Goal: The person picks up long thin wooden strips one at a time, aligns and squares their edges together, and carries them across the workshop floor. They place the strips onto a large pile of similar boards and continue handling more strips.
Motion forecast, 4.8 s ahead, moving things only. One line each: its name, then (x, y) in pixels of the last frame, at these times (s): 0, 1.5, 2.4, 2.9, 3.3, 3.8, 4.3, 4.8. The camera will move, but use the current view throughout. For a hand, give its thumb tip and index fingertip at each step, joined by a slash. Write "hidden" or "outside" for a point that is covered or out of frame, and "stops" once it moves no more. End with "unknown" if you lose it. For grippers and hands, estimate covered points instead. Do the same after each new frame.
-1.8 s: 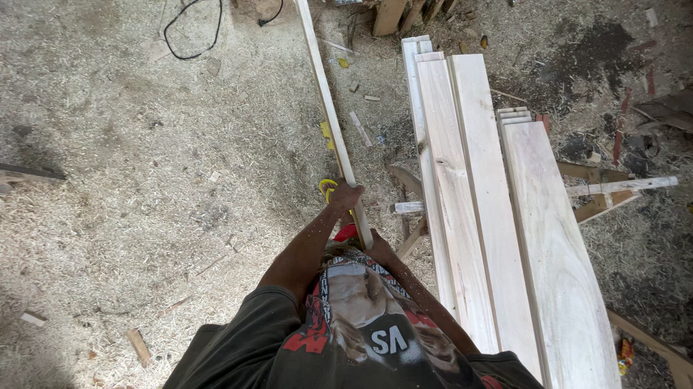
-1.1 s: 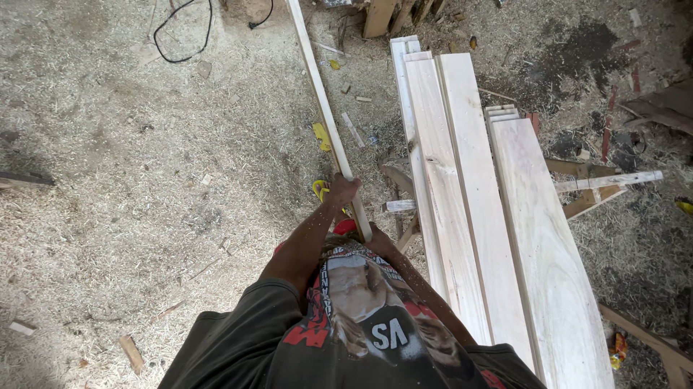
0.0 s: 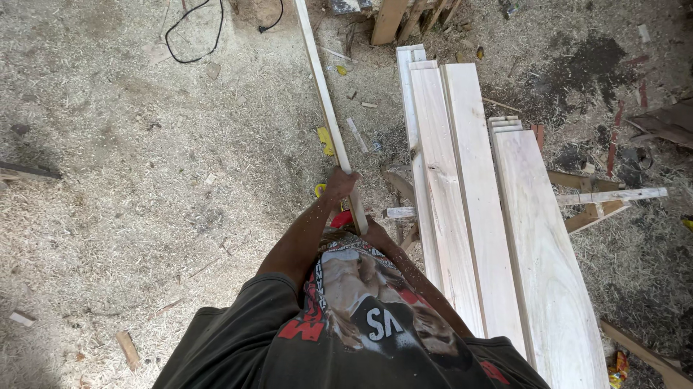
long pale wooden strip: (330, 115) (333, 104) (330, 93) (326, 81) (324, 76) (321, 66) (318, 59) (316, 53)
left hand: (365, 168)/(351, 172) (362, 148)/(344, 149) (362, 144)/(358, 160) (356, 134)/(353, 151) (354, 127)/(351, 146) (352, 118)/(350, 137) (347, 112)/(346, 132) (346, 107)/(343, 129)
right hand: (338, 228)/(350, 208) (343, 214)/(352, 187) (343, 201)/(352, 185) (335, 190)/(346, 177) (336, 186)/(348, 171) (335, 181)/(344, 161) (332, 173)/(339, 154) (329, 165)/(336, 149)

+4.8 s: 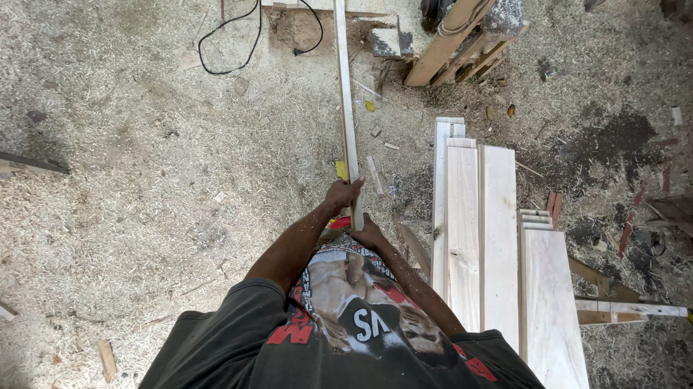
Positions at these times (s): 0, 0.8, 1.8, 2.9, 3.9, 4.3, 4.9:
long pale wooden strip: (348, 113) (346, 100) (345, 82) (343, 79) (342, 54) (342, 49) (339, 39)
left hand: (369, 174)/(361, 192) (367, 163)/(359, 181) (365, 141)/(357, 160) (364, 141)/(358, 152) (361, 118)/(353, 137) (360, 113)/(353, 132) (359, 102)/(351, 122)
right hand: (341, 232)/(351, 211) (338, 218)/(349, 198) (338, 200)/(350, 179) (336, 195)/(345, 175) (330, 168)/(342, 154) (330, 162)/(346, 153) (328, 155)/(338, 142)

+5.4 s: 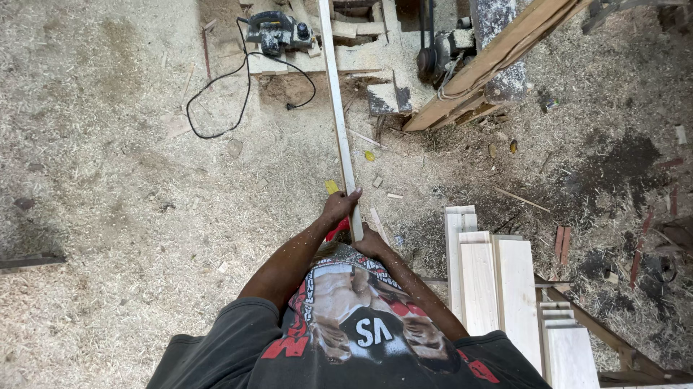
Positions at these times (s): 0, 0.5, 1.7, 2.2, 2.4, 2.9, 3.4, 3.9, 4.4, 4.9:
long pale wooden strip: (340, 119) (338, 111) (341, 109) (338, 99) (338, 98) (339, 94) (337, 87) (336, 80) (334, 74) (334, 65)
left hand: (365, 186)/(357, 199) (364, 181)/(356, 192) (368, 176)/(360, 191) (363, 173)/(356, 188) (364, 169)/(357, 186) (365, 165)/(358, 179) (363, 157)/(356, 172) (360, 150)/(353, 165) (360, 146)/(352, 162) (359, 140)/(351, 157)
right hand: (337, 244)/(347, 222) (341, 239)/(349, 215) (350, 242)/(356, 220) (342, 229)/(352, 207) (345, 226)/(352, 206) (343, 222)/(355, 203) (344, 217)/(352, 194) (341, 208)/(352, 189) (338, 204)/(349, 182) (338, 196)/(347, 172)

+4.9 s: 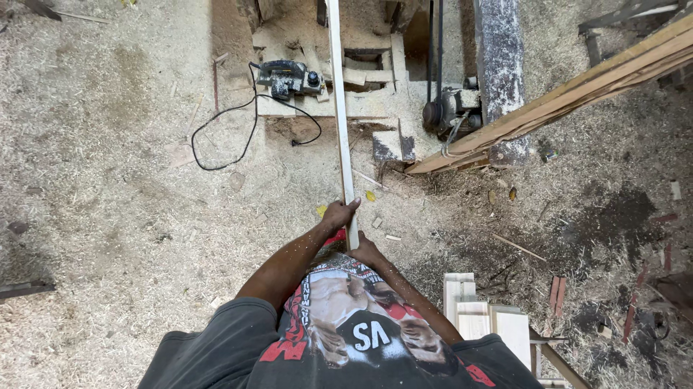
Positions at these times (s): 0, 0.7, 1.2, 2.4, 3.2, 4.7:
long pale wooden strip: (342, 123) (340, 115) (340, 105) (338, 88) (336, 57) outside
left hand: (362, 197)/(353, 211) (359, 186)/(349, 200) (359, 178)/(350, 193) (354, 160)/(345, 173) (351, 141)/(334, 150) outside
right hand: (338, 253)/(348, 226) (338, 243)/(348, 220) (337, 235)/(348, 212) (336, 215)/(347, 194) (339, 202)/(346, 182) outside

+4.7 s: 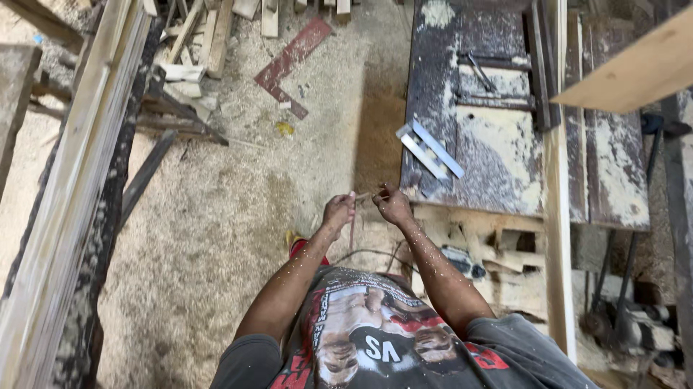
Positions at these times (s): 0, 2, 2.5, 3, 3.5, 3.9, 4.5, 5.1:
long pale wooden strip: (557, 162) (557, 162) (477, 150) (466, 131) (463, 122) (462, 116) (466, 122) (468, 109)
left hand: (354, 192)/(354, 199) outside outside/(559, 2) outside outside outside outside outside

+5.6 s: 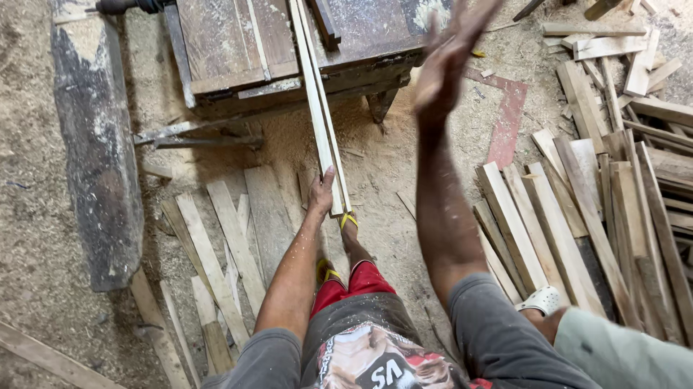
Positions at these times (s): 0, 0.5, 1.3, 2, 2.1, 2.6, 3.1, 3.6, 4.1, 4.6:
long pale wooden strip: (321, 108) (313, 94) (312, 102) (314, 105) (313, 102) (312, 96) (313, 110) (315, 125) (320, 140) (320, 148)
left hand: (336, 152)/(337, 160) (337, 151)/(333, 163) (332, 151)/(329, 164) (330, 156)/(328, 167) (331, 157)/(327, 167) (331, 164)/(327, 173) (333, 174)/(330, 182) (334, 184)/(328, 191) (337, 198)/(329, 203) (339, 210)/(331, 214)
right hand: (469, 44)/(505, 7) outside outside (323, 144)/(328, 165) (324, 145)/(329, 168) (325, 150)/(330, 171) (326, 161)/(328, 181) (328, 170)/(334, 192) (332, 183)/(337, 209) (334, 194)/(337, 219)

